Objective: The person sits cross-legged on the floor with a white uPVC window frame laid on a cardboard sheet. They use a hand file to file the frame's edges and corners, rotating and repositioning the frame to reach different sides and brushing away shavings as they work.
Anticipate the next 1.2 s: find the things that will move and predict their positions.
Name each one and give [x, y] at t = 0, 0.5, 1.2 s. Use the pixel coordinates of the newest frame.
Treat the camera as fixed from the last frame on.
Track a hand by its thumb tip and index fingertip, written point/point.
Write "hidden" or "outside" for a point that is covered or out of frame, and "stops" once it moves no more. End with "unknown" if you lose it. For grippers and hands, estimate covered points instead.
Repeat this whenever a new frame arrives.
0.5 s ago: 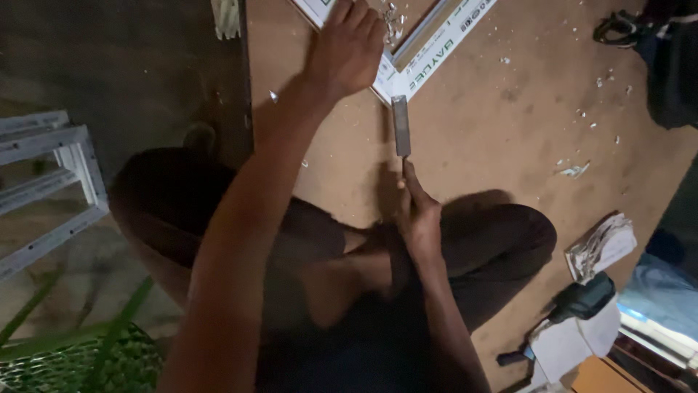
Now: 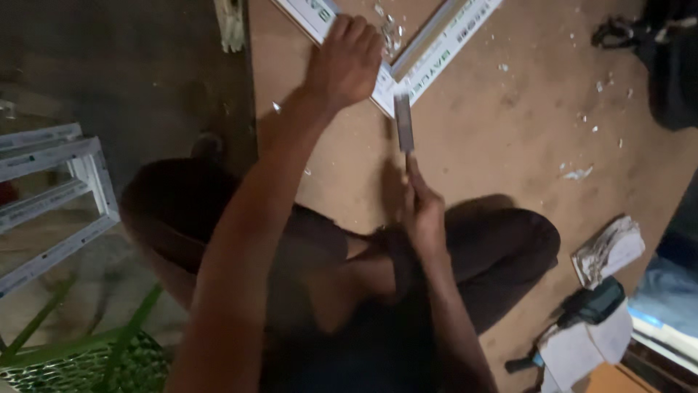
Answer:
flat metal file with yellow and black handle: [407, 147] [420, 136] [446, 198]
white uPVC window frame: [401, 68] [403, 67] [392, 80]
left hand: [375, 55]/[371, 47] [386, 74]/[381, 60] [383, 100]/[382, 97]
right hand: [410, 186]/[412, 162] [418, 157]/[424, 132] [437, 221]/[448, 192]

